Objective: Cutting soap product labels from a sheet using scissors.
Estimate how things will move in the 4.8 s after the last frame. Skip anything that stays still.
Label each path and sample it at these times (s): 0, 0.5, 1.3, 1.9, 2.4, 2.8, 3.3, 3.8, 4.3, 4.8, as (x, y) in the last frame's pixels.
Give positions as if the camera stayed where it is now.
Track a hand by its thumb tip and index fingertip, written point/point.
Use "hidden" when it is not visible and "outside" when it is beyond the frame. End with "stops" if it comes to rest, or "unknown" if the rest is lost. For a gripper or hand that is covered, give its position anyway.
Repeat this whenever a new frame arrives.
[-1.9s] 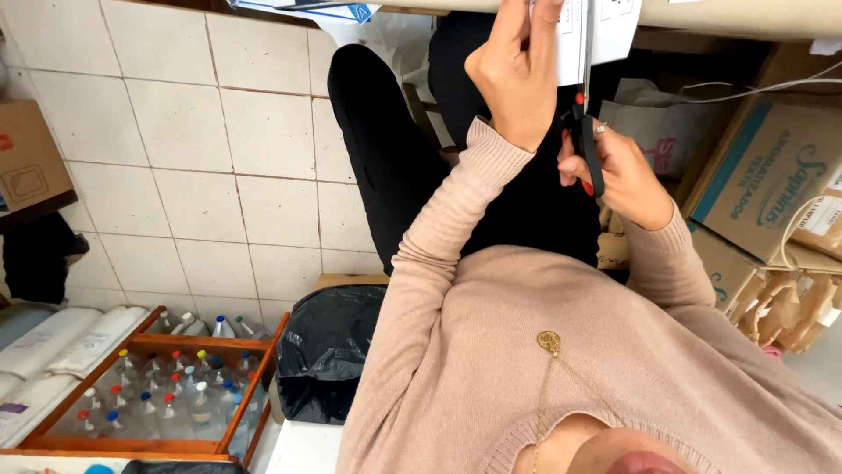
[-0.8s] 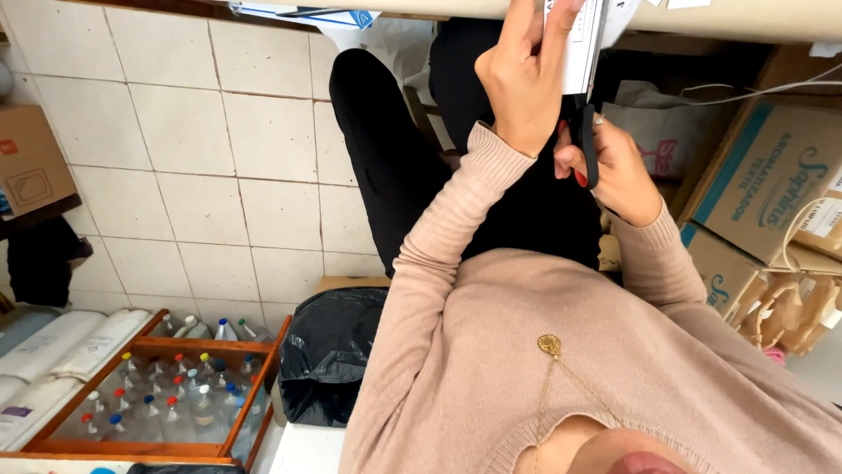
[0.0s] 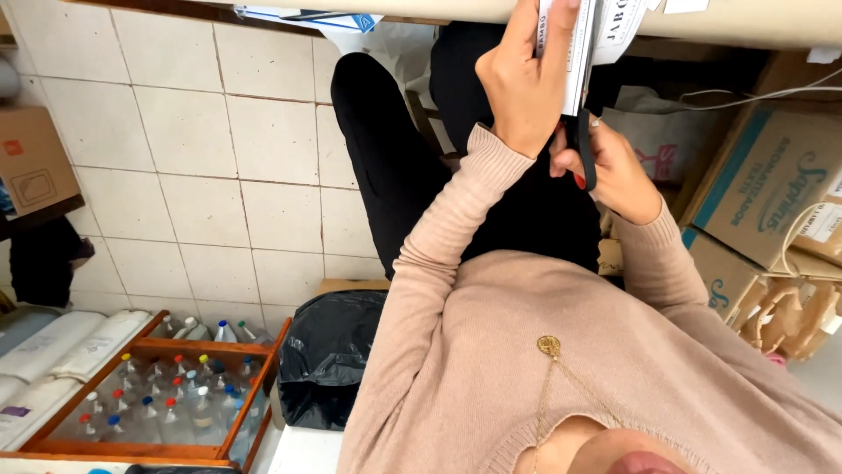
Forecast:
black and red scissors: (580, 116) (580, 116) (583, 112) (592, 102) (605, 84) (644, 50) outside outside (599, 88) (588, 112)
white soap label strip: (571, 53) (574, 50) (577, 50) (588, 53) (606, 38) outside outside outside outside (585, 6)
left hand: (569, 5)/(561, 1) (569, 2)/outside (569, 7)/outside (587, 11)/outside (606, 3)/outside outside outside outside outside outside
right hand: (554, 157)/(557, 139) (551, 155)/(557, 146) (553, 144)/(555, 133) (564, 132)/(559, 118) (574, 115)/(570, 106) (608, 83)/(597, 76) outside/(655, 1) outside (568, 149)/(572, 122) (565, 164)/(566, 142)

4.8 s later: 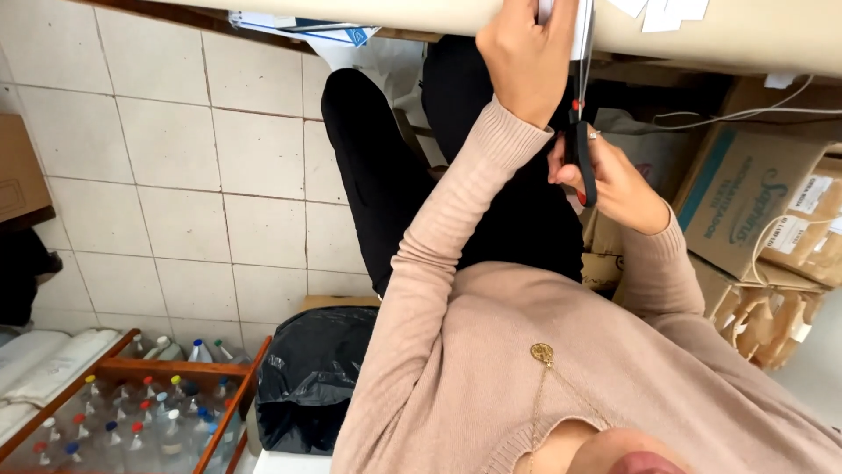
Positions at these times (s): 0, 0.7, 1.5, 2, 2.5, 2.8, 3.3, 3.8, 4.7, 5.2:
black and red scissors: (579, 124) (578, 122) (578, 122) (578, 122) (579, 120) (579, 115) (580, 104) (580, 103) (585, 94) (594, 88)
white soap label strip: (576, 24) (578, 29) (578, 31) (578, 30) (579, 30) (580, 31) (582, 31) (584, 31) (589, 32) (596, 37)
left hand: outside/(546, 12) outside/(553, 20) outside/(553, 21) outside/(549, 16) outside/(546, 26) outside/(550, 25) outside/(551, 23) outside/(551, 26) outside/(557, 19) outside/(568, 24)
right hand: (558, 173)/(557, 153) (561, 173)/(558, 155) (555, 168)/(562, 162) (555, 166)/(562, 162) (553, 165)/(561, 161) (555, 158)/(557, 148) (554, 150)/(559, 147) (555, 147)/(556, 140) (559, 137)/(561, 134) (565, 123)/(561, 116)

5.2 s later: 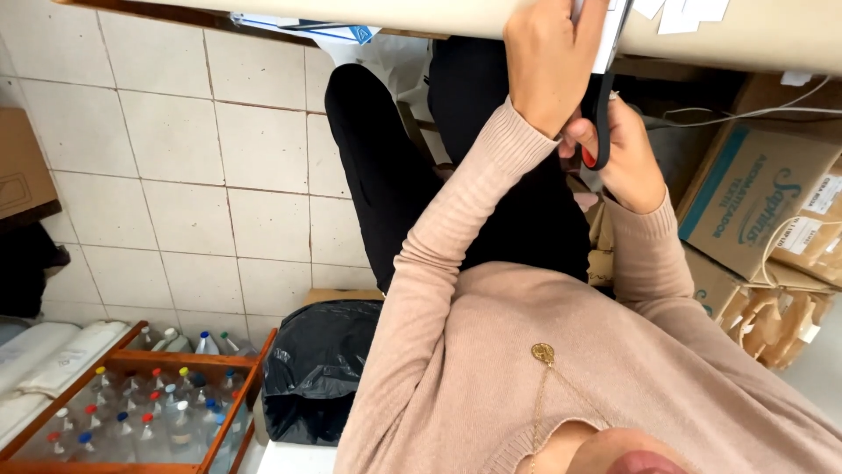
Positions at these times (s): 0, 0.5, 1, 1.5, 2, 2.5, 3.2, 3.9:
black and red scissors: (604, 86) (604, 91) (591, 104) (598, 97) (595, 99) (601, 93) (605, 83) outside
white soap label strip: (608, 33) (611, 33) (593, 43) (600, 42) (601, 40) (607, 40) (605, 42) outside
left hand: outside/(579, 19) outside/(582, 10) outside/(565, 18) outside/(572, 19) outside/(579, 11) outside/(585, 14) outside/(587, 13) outside
right hand: (574, 122)/(569, 115) (572, 124)/(575, 126) (562, 144)/(564, 137) (568, 132)/(571, 135) (568, 131)/(569, 134) (571, 121)/(568, 119) (575, 104)/(569, 105) (599, 25)/(587, 49)

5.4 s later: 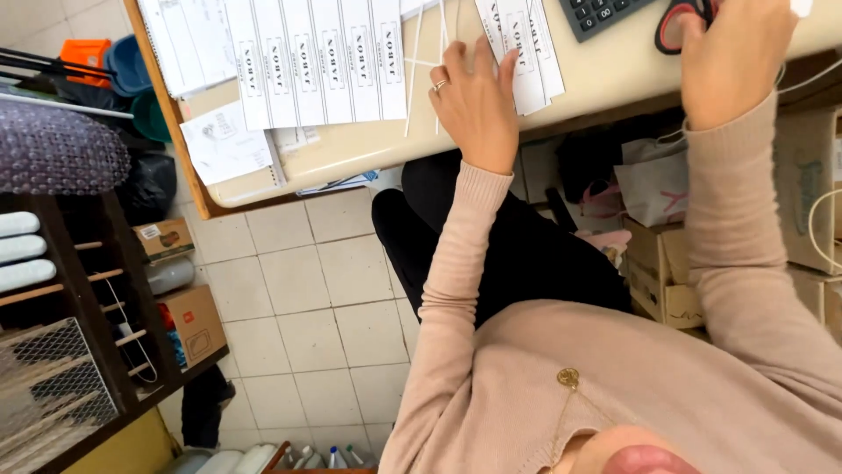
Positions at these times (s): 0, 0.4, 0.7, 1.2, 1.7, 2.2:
black and red scissors: (684, 16) (679, 33) stops
stack of cut soap labels: (521, 42) (521, 42) (524, 36) (523, 69) (527, 140) (548, 110)
left hand: (512, 53)/(482, 40) (445, 69)/(420, 51) (526, 64)/(497, 43) (542, 131)/(492, 92) (500, 192)/(501, 160) (499, 132)/(494, 104)
right hand: (691, 39)/(713, 12) (603, 75)/(622, 51) (549, 93)/(552, 69) (577, 133)/(578, 126) (542, 124)/(500, 126) (554, 102)/(560, 80)

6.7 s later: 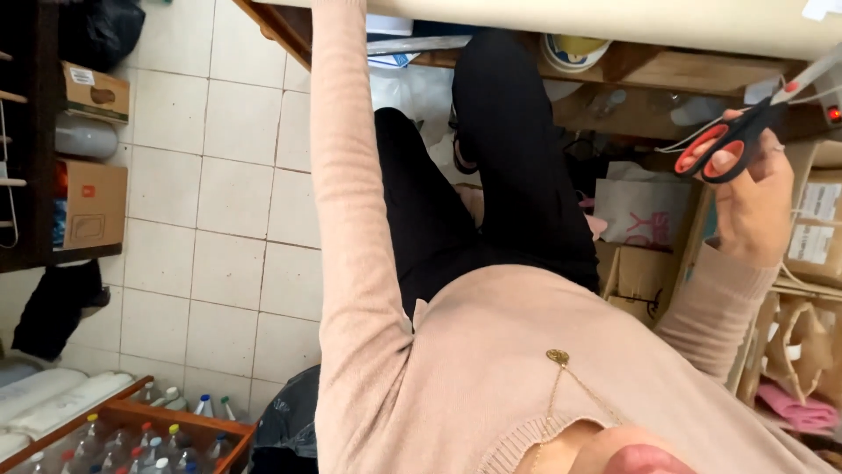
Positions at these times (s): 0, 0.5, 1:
black and red scissors: (753, 121) (807, 94) outside
right hand: (712, 159)/(728, 134) (747, 106)/(792, 77) outside

